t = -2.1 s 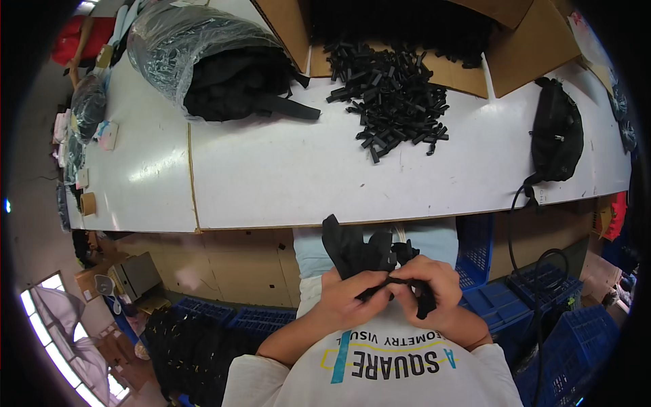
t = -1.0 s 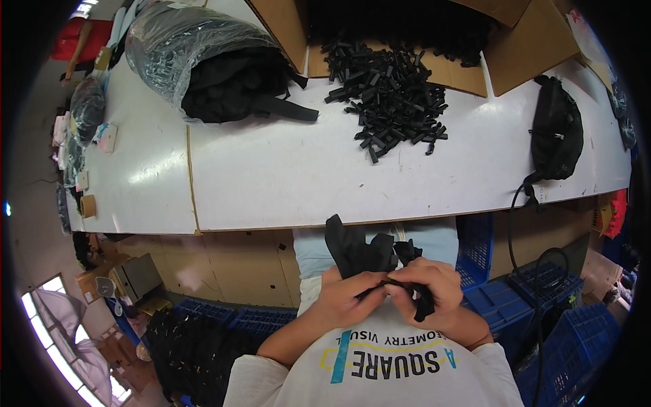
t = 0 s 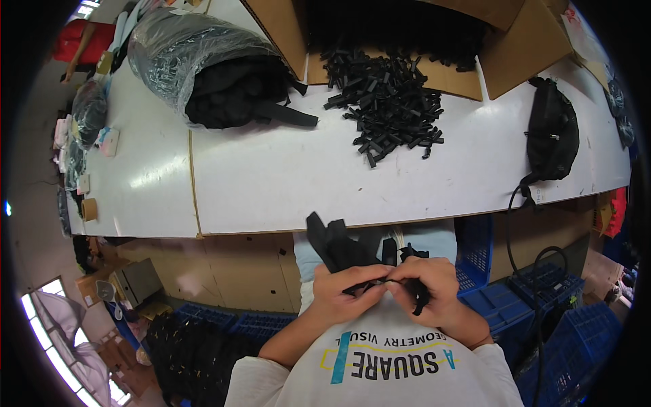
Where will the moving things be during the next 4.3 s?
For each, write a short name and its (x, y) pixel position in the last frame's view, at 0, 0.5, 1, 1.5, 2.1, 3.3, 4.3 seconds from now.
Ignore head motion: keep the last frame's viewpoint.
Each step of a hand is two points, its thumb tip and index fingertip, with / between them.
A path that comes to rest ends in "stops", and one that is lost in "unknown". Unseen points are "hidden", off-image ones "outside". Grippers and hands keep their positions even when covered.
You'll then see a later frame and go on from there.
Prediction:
bundle of black zipper tapes: (340, 250) (355, 252) (354, 257) (352, 255) (342, 238) (332, 236) (328, 236)
bundle of black zipper tapes with pulls: (417, 291) (420, 291) (429, 250) (489, 241) (447, 288) (435, 198) (458, 164)
black zipper slider with pull tab: (427, 153) (427, 153) (427, 153) (427, 153) (427, 153) (427, 153) (450, 137)
left hand: (387, 284)/(385, 270) (390, 288)/(393, 277) (390, 295)/(391, 288) (381, 298)/(383, 288) (360, 262)/(373, 262) (370, 257)/(366, 253) (366, 255)/(353, 264)
right hand: (392, 284)/(395, 275) (396, 283)/(404, 276) (408, 243)/(401, 246) (478, 223)/(486, 216) (419, 284)/(423, 280) (417, 192)/(429, 185) (446, 161)/(454, 152)

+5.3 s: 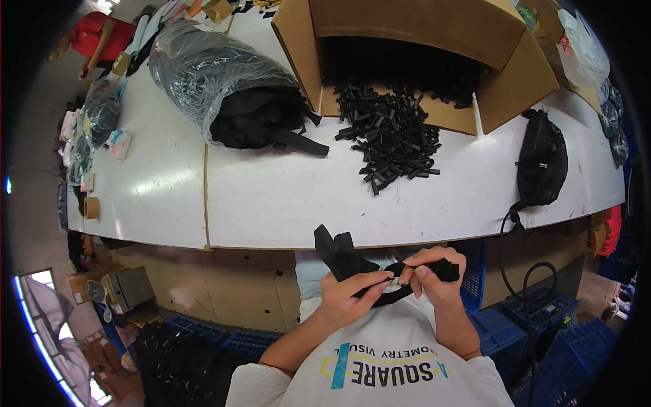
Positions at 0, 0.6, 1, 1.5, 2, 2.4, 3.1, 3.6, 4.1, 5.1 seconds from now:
bundle of black zipper tapes: (343, 259) (347, 262) (350, 264) (349, 266) (334, 261) (324, 270) (332, 282) (332, 282) (343, 278) (351, 279)
bundle of black zipper tapes with pulls: (441, 271) (433, 288) (432, 296) (427, 302) (420, 299) (417, 301) (409, 327) (413, 326) (411, 325) (417, 324)
black zipper slider with pull tab: (399, 268) (401, 268) (396, 272) (401, 259) (394, 254) (398, 263) (408, 279) (408, 276) stops
left hand: (382, 281)/(384, 275) (383, 284)/(388, 277) (386, 288)/(390, 281) (385, 286)/(388, 281) (377, 282)/(374, 273) (375, 292)/(376, 283) (380, 299)/(381, 296) (384, 298)/(384, 294) (377, 300)/(388, 296) (383, 301)/(389, 296)
right hand: (417, 269)/(411, 261) (402, 283)/(405, 270) (399, 287)/(399, 278) (404, 284)/(396, 279) (401, 284)/(395, 264) (384, 292)/(384, 285) (393, 308)/(391, 300) (394, 306)/(392, 300) (387, 308)/(393, 293) (390, 306)/(395, 294)

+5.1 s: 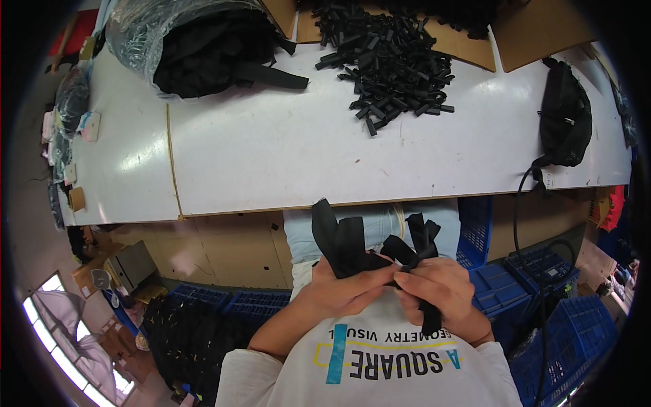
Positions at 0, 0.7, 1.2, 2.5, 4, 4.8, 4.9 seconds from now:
bundle of black zipper tapes: (344, 247) (343, 247) (344, 244) (344, 247) (357, 238) stops
bundle of black zipper tapes with pulls: (429, 313) (429, 304) (434, 294) (427, 306) (433, 279) (445, 289) (437, 289)
right hand: (394, 285)/(401, 274) (392, 282)/(401, 272) (393, 279)/(401, 266) (391, 284)/(399, 272) (396, 276)/(403, 266) (407, 287)/(417, 271) (412, 285)/(420, 266)

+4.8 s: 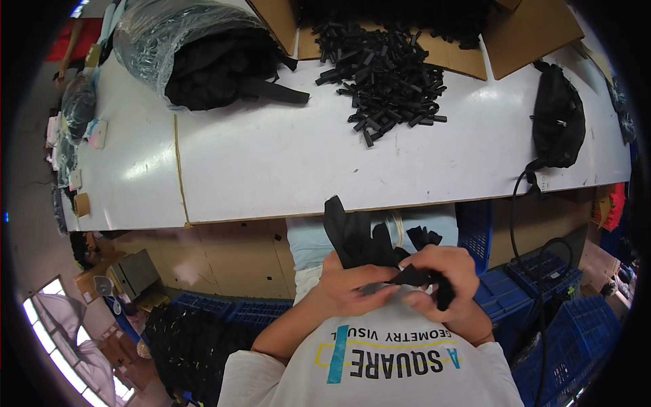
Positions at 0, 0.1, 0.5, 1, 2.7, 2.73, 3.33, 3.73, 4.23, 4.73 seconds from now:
bundle of black zipper tapes: (354, 241) (356, 240) (348, 236) (353, 238) (330, 234) (329, 233) (307, 232) (326, 225) (341, 219) (341, 228)
bundle of black zipper tapes with pulls: (440, 288) (433, 288) (454, 244) (463, 246) (423, 235) (434, 219) (450, 115) (494, 147) (473, 239) (448, 269)
black zipper slider with pull tab: hidden hidden hidden hidden hidden hidden (440, 98) (453, 134) (425, 226) (402, 248)
left hand: (392, 283)/(398, 272) (393, 283)/(399, 271) (389, 280)/(387, 278) (385, 284)/(383, 282) (376, 258)/(371, 259) (374, 257)/(370, 257) (358, 261)/(346, 263) (368, 257)/(355, 260) (385, 250)/(390, 238) (390, 260)/(393, 253)
right hand: (404, 286)/(413, 271) (408, 284)/(415, 267) (435, 236)/(426, 238) (435, 238)/(437, 234) (405, 228)/(412, 222) (412, 214)/(421, 208) (442, 113)/(448, 104) (473, 135)/(475, 131) (438, 227)/(446, 219) (407, 260)/(410, 249)

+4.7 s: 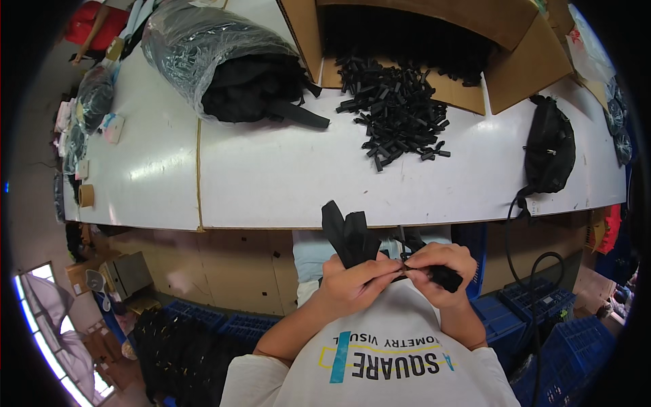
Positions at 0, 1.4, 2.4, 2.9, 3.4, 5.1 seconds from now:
bundle of black zipper tapes: (352, 240) (331, 241) (320, 250) (331, 256) (332, 256) (351, 259)
bundle of black zipper tapes with pulls: (444, 277) (429, 284) (421, 289) (416, 317) stops
black zipper slider with pull tab: (404, 258) (404, 243) (409, 256) (420, 277) (420, 274) hidden
left hand: (393, 269)/(396, 263) (376, 266)/(374, 256) (371, 273)/(372, 269) (385, 285)/(387, 280) (388, 285)/(387, 280) (382, 289)/(386, 285)
right hand: (408, 270)/(411, 259) (401, 267)/(402, 248) (390, 277)/(390, 269) (392, 297)/(397, 283) (394, 294)/(400, 283) (388, 298)/(394, 286)

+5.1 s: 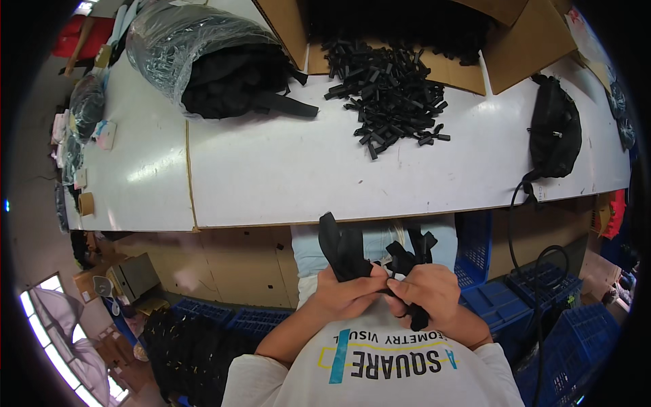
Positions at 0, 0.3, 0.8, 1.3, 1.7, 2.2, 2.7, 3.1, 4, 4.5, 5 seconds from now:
bundle of black zipper tapes: (347, 254) (349, 250) (352, 249) (350, 247) (340, 245) (353, 248) (359, 248) (334, 283) (316, 287) (307, 291) (379, 241)
bundle of black zipper tapes with pulls: (416, 312) (424, 303) (417, 293) (414, 282) (418, 295) (416, 295) (465, 261) (418, 251) (445, 242) (515, 225) (442, 280)
left hand: (382, 285)/(385, 282) (381, 282)/(381, 276) (383, 285)/(382, 274) (382, 284)/(378, 277) (385, 282)/(387, 269) (385, 286)/(394, 276) (397, 292)/(400, 276) (402, 324)/(405, 313) (401, 300)/(404, 294) (390, 304)/(398, 298) (399, 286)/(394, 278)
right hand: (386, 296)/(392, 284) (387, 289)/(397, 280) (387, 284)/(397, 278) (385, 280)/(394, 275) (386, 284)/(395, 279) (390, 289)/(398, 283) (468, 246)/(441, 247) (398, 261)/(395, 253) (410, 237)/(422, 235) (500, 207)/(500, 213) (407, 285)/(415, 277)

